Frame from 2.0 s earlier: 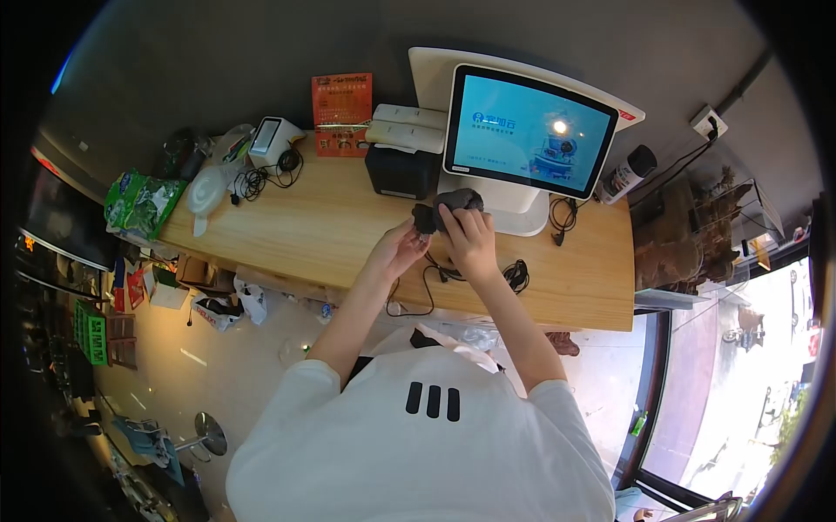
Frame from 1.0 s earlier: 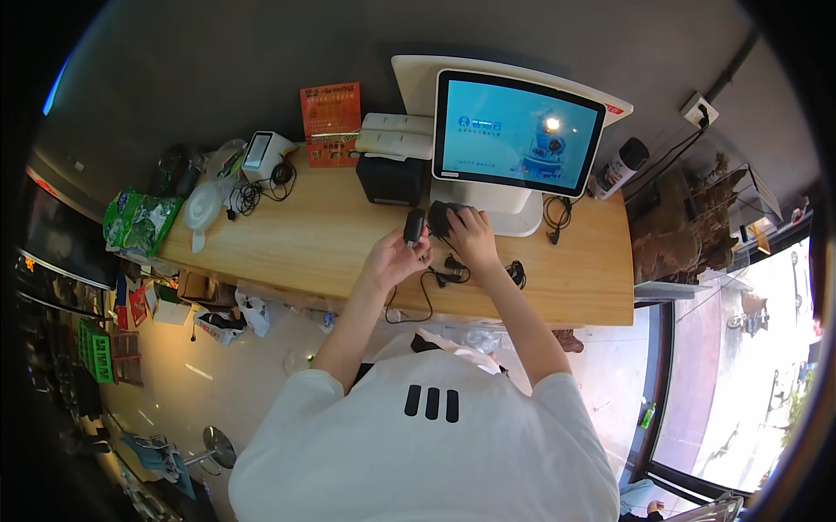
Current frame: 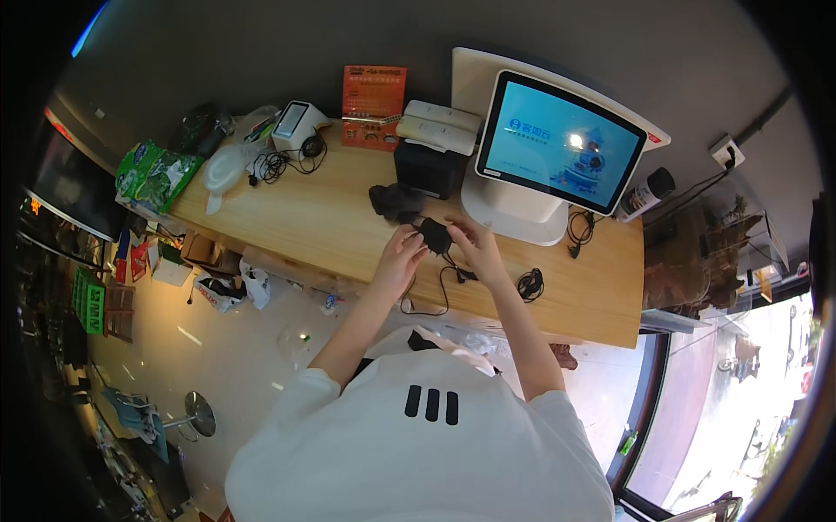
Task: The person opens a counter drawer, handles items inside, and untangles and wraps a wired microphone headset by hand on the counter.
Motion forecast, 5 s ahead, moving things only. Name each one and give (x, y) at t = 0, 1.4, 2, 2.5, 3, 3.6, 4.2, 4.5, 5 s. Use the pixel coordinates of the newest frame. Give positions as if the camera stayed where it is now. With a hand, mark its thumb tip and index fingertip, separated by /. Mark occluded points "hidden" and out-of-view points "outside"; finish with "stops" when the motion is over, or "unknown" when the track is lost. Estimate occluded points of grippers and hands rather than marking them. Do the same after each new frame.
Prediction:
black power adapter with cord: (435, 236) (556, 272) (596, 243) (590, 255) (575, 278) (598, 252) (575, 284) (605, 246) (579, 283)
left hand: (417, 237)/(419, 229) (564, 262)/(568, 245) (563, 271)/(563, 262) (566, 274)/(571, 267) (562, 269)/(573, 262) (562, 274)/(563, 267) (571, 264)/(566, 260) (563, 272)/(565, 262) (575, 250)/(575, 249)
right hand: (445, 234)/(449, 221) (559, 278)/(557, 262) (597, 256)/(597, 245) (596, 270)/(602, 251) (581, 289)/(578, 272) (597, 264)/(604, 259) (578, 290)/(572, 276) (606, 255)/(606, 246) (583, 288)/(580, 268)

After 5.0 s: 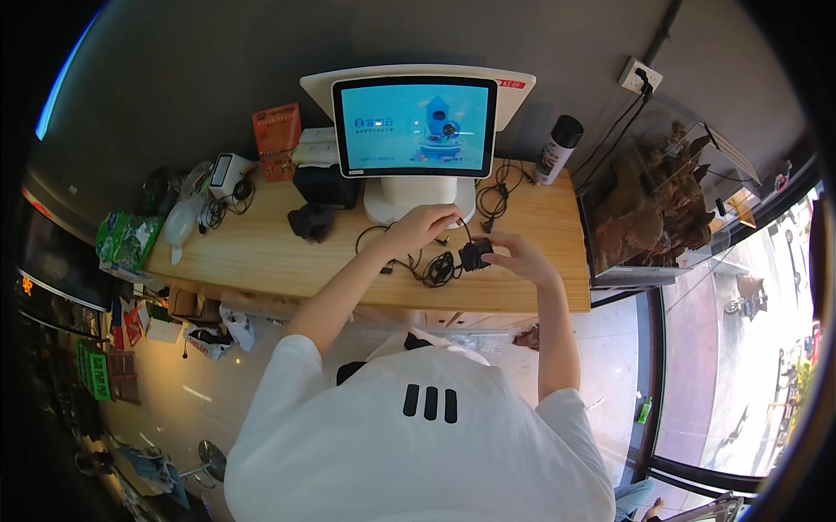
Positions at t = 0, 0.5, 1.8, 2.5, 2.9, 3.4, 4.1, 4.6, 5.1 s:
black power adapter with cord: (475, 253) (483, 214) (463, 239) (482, 216) (474, 242) (476, 224) (434, 259) (381, 295) (311, 339)
left hand: (456, 221)/(458, 220) (461, 255)/(459, 248) (449, 251)/(436, 244) (465, 240)/(462, 238) (470, 224)/(460, 226) (463, 242)/(462, 244) (445, 268)/(429, 241) (396, 303)/(382, 288) (317, 352)/(308, 333)
right hand: (483, 258)/(477, 238) (484, 221)/(486, 210) (474, 242)/(474, 218) (480, 222)/(492, 205) (487, 239)/(476, 222) (481, 226)/(488, 215) (446, 260)/(441, 252) (394, 292)/(386, 279) (307, 345)/(310, 333)

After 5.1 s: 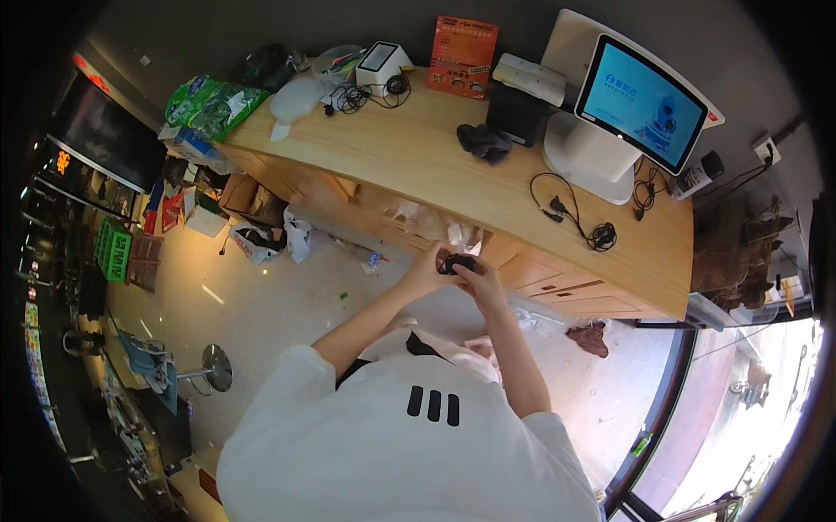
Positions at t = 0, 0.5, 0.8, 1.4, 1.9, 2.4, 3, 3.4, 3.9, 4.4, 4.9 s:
black power adapter with cord: (457, 264) (428, 277) (420, 271) (438, 275) (441, 276) (455, 284) (436, 269) (442, 273) (446, 274) (421, 268) (401, 244)
wooden drawer: (405, 244) (405, 244) (405, 244) (405, 244) (405, 244) (405, 244) (405, 244) (415, 237) (411, 246) (396, 261) (396, 261)
clear plastic bags: (431, 226) (431, 226) (431, 226) (454, 241) (460, 247) hidden hidden hidden hidden hidden hidden
left hand: (462, 280)/(454, 256) (417, 279)/(418, 267) (388, 213)/(387, 206) (425, 215)/(429, 212) (445, 218)/(448, 212) (442, 195)/(443, 187) (410, 240)/(414, 238) (414, 237)/(417, 235) (411, 256)/(412, 246) (396, 270)/(393, 261) (393, 260)/(398, 233)
right hand: (453, 269)/(455, 257) (424, 277)/(429, 272) (417, 269)/(422, 262) (434, 276)/(441, 267) (437, 277)/(444, 268) (449, 285)/(455, 278) (429, 270)/(436, 261) (435, 274)/(444, 264) (440, 272)/(448, 266) (417, 263)/(425, 260) (391, 247)/(400, 239)

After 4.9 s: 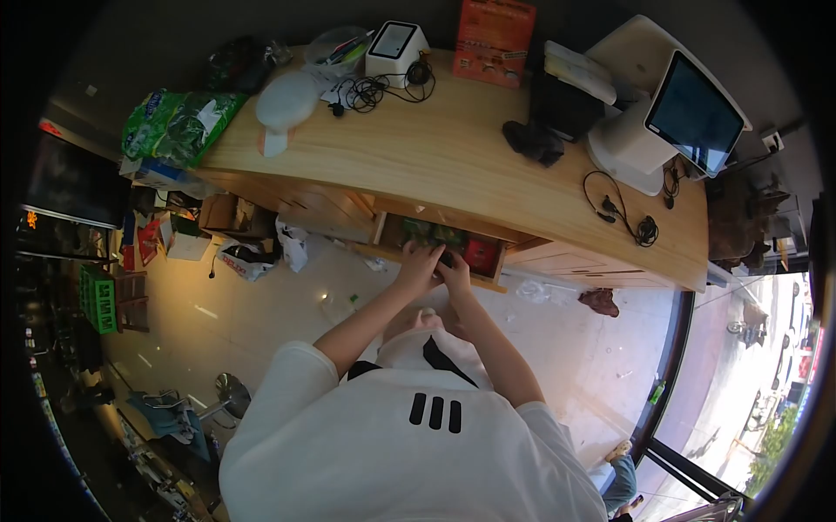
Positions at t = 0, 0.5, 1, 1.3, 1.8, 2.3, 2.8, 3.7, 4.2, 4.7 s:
left hand: (441, 276)/(442, 246) (417, 255)/(413, 224) (403, 245)/(394, 228) (409, 206)/(404, 198) (469, 180)/(465, 173) (427, 203)/(420, 201) (463, 183)/(458, 180) (460, 230)/(457, 216) (468, 186)/(460, 178) (473, 216)/(467, 202)
right hand: (434, 261)/(440, 249) (436, 263)/(441, 254) (459, 273)/(459, 266) (453, 272)/(452, 267) (472, 281)/(472, 274) (471, 279)/(467, 273) (485, 281)/(481, 277) (472, 278)/(467, 274) (480, 283)/(475, 278) (481, 288)/(477, 281)

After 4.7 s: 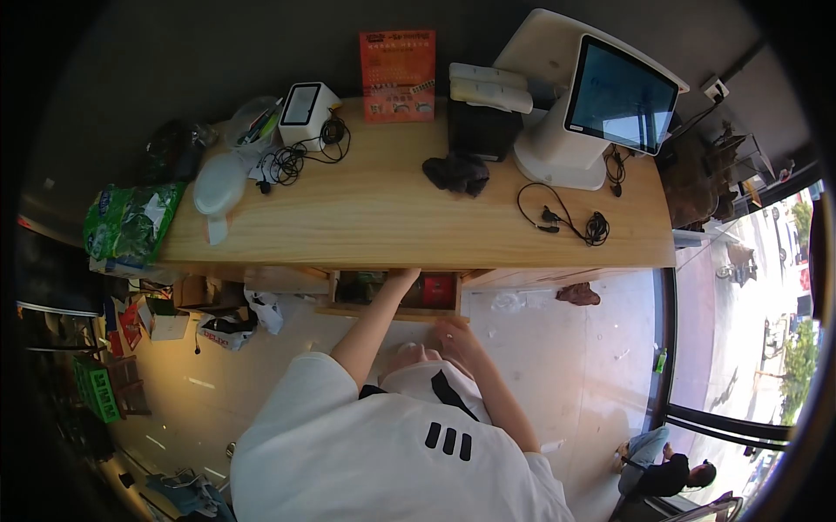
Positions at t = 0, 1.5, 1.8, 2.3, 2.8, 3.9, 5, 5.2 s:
bundled black headset cable: (596, 228) (589, 231) (586, 230) (581, 223) (607, 201) (590, 210) (587, 199) (600, 202)
left hand: (419, 256)/(411, 244) (595, 241)/(594, 237) (589, 238)/(587, 235) (572, 228)/(568, 227) (596, 191)/(593, 189) (516, 212)/(493, 200) (556, 191)/(554, 186) (582, 184)/(578, 179)
right hand: (441, 325)/(436, 319) (600, 223)/(600, 216) (603, 211)/(594, 213) (593, 212)/(595, 200) (625, 194)/(626, 192) (608, 197)/(609, 194) (610, 210)/(608, 207) (611, 206)/(614, 198)

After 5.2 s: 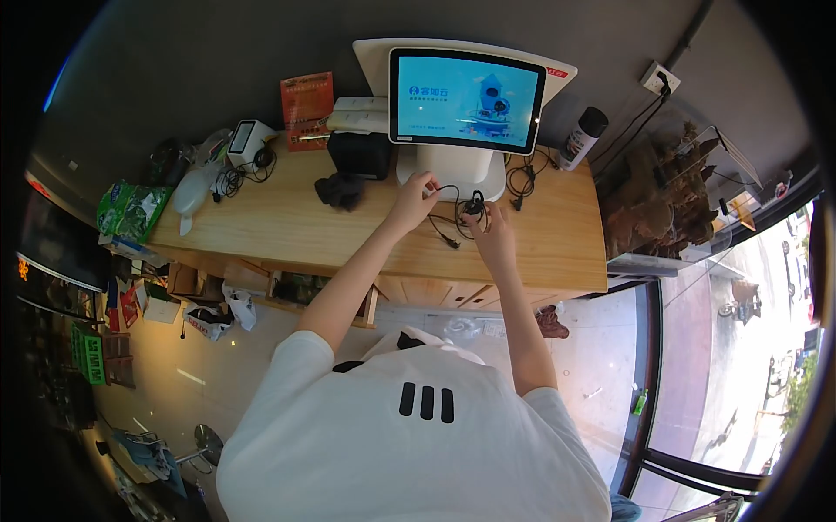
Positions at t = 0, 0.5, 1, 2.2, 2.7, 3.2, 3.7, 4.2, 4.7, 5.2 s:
bundled black headset cable: (472, 213) (472, 214) (473, 221) (306, 303) (286, 286) hidden hidden hidden hidden hidden
thin black looped cable: (521, 180) (521, 180) (521, 180) (521, 180) (521, 180) (521, 180) (521, 180) (521, 180) (522, 180) (519, 199)
left hand: (439, 193)/(434, 189) (426, 196)/(422, 190) (456, 217)/(453, 206) (312, 311)/(309, 305) (288, 293)/(286, 295) (296, 282)/(293, 284) (298, 286)/(298, 282) (435, 272)/(432, 258) (495, 243)/(489, 234) (485, 235)/(486, 215)
right hand: (471, 214)/(485, 208) (435, 231)/(433, 225) (483, 222)/(483, 218) (307, 303)/(311, 301) (280, 290)/(289, 291) (298, 299)/(304, 286) (298, 285)/(301, 279) (466, 257)/(469, 247) (515, 210)/(518, 200) (484, 234)/(479, 225)

